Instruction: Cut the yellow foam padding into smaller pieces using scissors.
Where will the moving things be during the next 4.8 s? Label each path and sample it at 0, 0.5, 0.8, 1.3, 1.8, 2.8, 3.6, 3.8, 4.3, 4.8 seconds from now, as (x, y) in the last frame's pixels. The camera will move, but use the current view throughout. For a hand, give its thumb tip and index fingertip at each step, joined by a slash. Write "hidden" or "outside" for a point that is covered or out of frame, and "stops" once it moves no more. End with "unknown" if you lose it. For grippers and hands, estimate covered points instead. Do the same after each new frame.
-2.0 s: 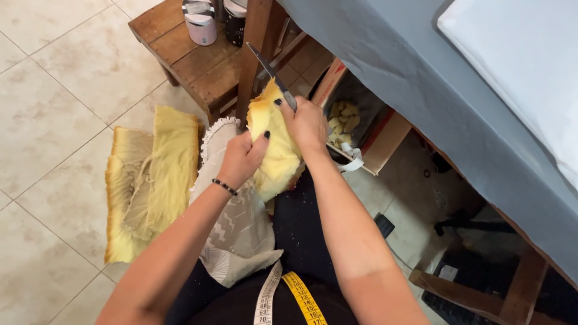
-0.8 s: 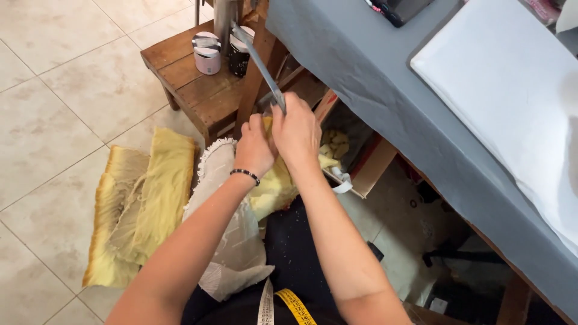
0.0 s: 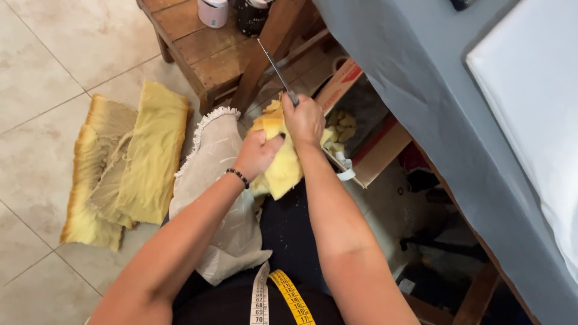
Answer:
kitchen knife: (281, 78) (284, 77) (285, 83) (294, 67) (279, 57) (320, 55) (364, 42) (305, 15) (337, 142) (298, 134)
large yellow foam slab: (282, 158) (275, 144) (278, 151) (276, 139) (274, 132) (285, 113) (315, 121) (297, 106) (294, 97) (293, 119)
small thin yellow foam piece: hidden (278, 181) (273, 189) (216, 229) (190, 190) (153, 136) stops
left hand: (285, 137)/(279, 151) (278, 153)/(275, 166) (271, 174)/(267, 186) (205, 230)/(207, 221) unknown
right hand: (283, 95)/(291, 110) (285, 94)/(285, 110) (288, 98)/(287, 109) (302, 85)/(305, 100) (289, 79)/(299, 85) (324, 93)/(326, 64) (374, 85)/(371, 55) (333, 55)/(323, 20) (328, 157)/(337, 119) (313, 177)/(310, 150)

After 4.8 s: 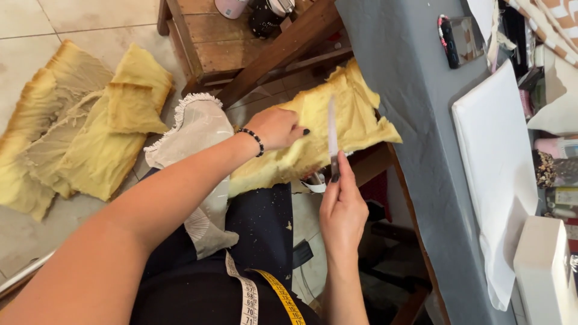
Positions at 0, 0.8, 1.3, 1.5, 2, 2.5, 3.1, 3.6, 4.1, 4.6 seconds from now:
kitchen knife: (332, 140) (313, 103) (303, 97) (303, 128) (301, 143) (291, 121) (324, 200) (341, 107) (334, 113) (307, 129)
large yellow foam slab: (314, 126) (308, 128) (309, 117) (308, 124) (307, 128) (296, 116) (313, 131) (314, 125) (307, 124) (307, 123)
left hand: (304, 133)/(290, 134) (303, 127)/(295, 133) (299, 126)/(292, 130) (296, 120)/(290, 126) (293, 124)/(287, 130) (281, 117)/(277, 123) (309, 127)/(282, 125) (303, 145)/(283, 150) (284, 130)/(282, 142) (284, 128)/(281, 140)
right hand: (337, 182)/(339, 156) (314, 134)/(314, 115) (309, 129)/(308, 109) (303, 164)/(305, 140) (299, 175)/(301, 150) (295, 153)/(294, 130) (330, 244)/(333, 219) (340, 141)/(335, 137) (331, 155)/(337, 129) (305, 172)/(309, 144)

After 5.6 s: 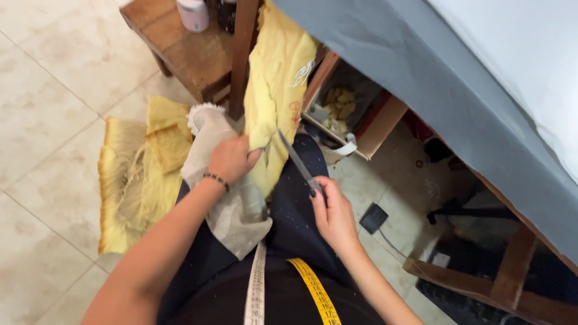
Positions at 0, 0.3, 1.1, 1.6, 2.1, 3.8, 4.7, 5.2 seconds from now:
kitchen knife: (298, 162) (289, 174) (223, 227) (298, 243) (308, 100) (388, 101) (288, 158) (271, 146)
large yellow foam slab: (274, 90) (240, 106) (135, 104) (155, 92) (144, 98) hidden (233, 104) (248, 95)
beige fringed cushion cover: (226, 185) (226, 185) (212, 185) (254, 189) (278, 148) (225, 209) (217, 208) (217, 208)
left hand: (261, 151)/(248, 151) (241, 177)/(235, 178) (151, 130)/(158, 127) (127, 114)/(146, 139) (99, 117)/(123, 128) unknown
right hand: (316, 191)/(313, 180) (303, 198)/(302, 188) (248, 222)/(233, 211) (329, 246)/(305, 228) (319, 119)/(305, 109) (355, 136)/(353, 137) (302, 193)/(298, 166) (297, 178)/(283, 155)

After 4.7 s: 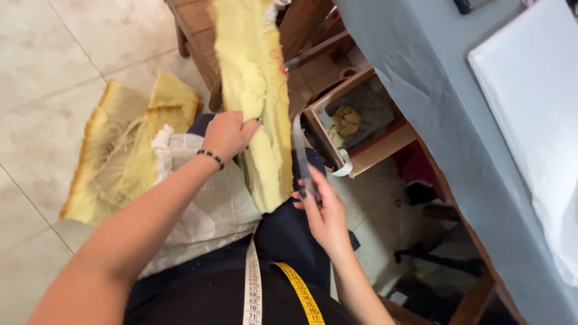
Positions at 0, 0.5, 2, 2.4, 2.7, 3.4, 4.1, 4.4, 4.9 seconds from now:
kitchen knife: (301, 158) (286, 143) (316, 83) (303, 80) (282, 87) (270, 71) (283, 159) (289, 185) (323, 141)
large yellow foam slab: (256, 95) (274, 91) (267, 74) (266, 86) (272, 80) (267, 85) (274, 104) (273, 100) (268, 91)
left hand: (254, 125)/(241, 135) (275, 136)/(255, 147) (292, 98)/(283, 73) (273, 93)/(273, 82) (268, 98)/(270, 90) (257, 103)/(259, 68) (260, 114)/(262, 84) (254, 112)/(255, 82) (275, 144)/(272, 104)
right hand: (306, 194)/(308, 168) (303, 179)/(296, 154) (295, 114)/(308, 105) (290, 114)/(305, 94) (286, 102)/(287, 79) (281, 108)/(283, 79) (289, 184)/(283, 161) (297, 226)/(288, 194) (313, 170)/(326, 154)

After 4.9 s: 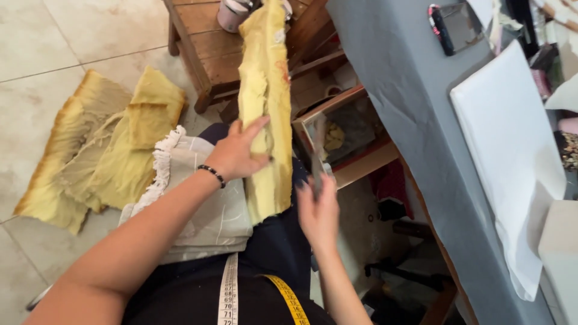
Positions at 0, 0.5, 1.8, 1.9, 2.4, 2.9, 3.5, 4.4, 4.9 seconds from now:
kitchen knife: (317, 162) (314, 129) (320, 76) (322, 76) (293, 112) (295, 110) (293, 120) (281, 210) (310, 105)
large yellow foam slab: (266, 108) (273, 104) (276, 114) (276, 110) (263, 102) (262, 116) (263, 117) (273, 126) (276, 114)
beige fringed cushion cover: (197, 203) (197, 203) (163, 189) (170, 179) (205, 212) stops
left hand: (268, 161)/(269, 121) (280, 140)/(280, 89) (249, 244)/(247, 241) (238, 251)/(244, 238) (264, 144)/(235, 143) (245, 145)/(260, 124) (257, 146)/(265, 135) (258, 146)/(257, 144) (262, 146)/(256, 150)
right hand: (305, 191)/(318, 175) (297, 139)/(308, 127) (311, 89)/(312, 70) (312, 93)/(311, 75) (287, 120)/(291, 102) (293, 128)/(296, 117) (303, 149)/(306, 127) (297, 249)/(288, 217) (301, 144)/(297, 132)

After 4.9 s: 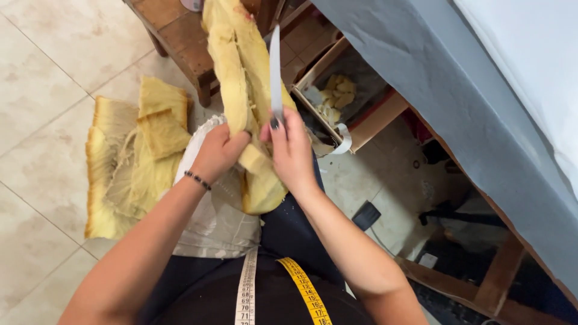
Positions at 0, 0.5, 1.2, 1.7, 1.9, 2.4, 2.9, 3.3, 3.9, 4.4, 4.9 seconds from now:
kitchen knife: (275, 79) (262, 76) (262, 109) (256, 154) (259, 192) (281, 227) (290, 135) (235, 79) (260, 64) (231, 104) (270, 164)
large yellow foam slab: (248, 99) (213, 87) (209, 95) (229, 112) (231, 123) (246, 129) (228, 111) (226, 101) (213, 91) (226, 97) (248, 100)
left hand: (249, 137)/(248, 140) (235, 158)/(239, 154) (230, 153)/(239, 107) (221, 151)/(229, 118) (221, 159)/(222, 125) (226, 161)/(229, 123) (243, 160)/(242, 136) (228, 124)/(181, 81) (230, 117)/(222, 110) (229, 114)/(223, 102) (242, 115)/(231, 107)
right hand: (278, 127)/(271, 115) (258, 111)/(274, 96) (281, 146)/(272, 117) (274, 183)/(258, 158) (280, 223)/(264, 195) (313, 265)/(290, 236) (308, 190)/(301, 162) (240, 123)/(234, 110) (271, 101)/(266, 84) (257, 132)/(239, 106) (290, 198)/(272, 170)

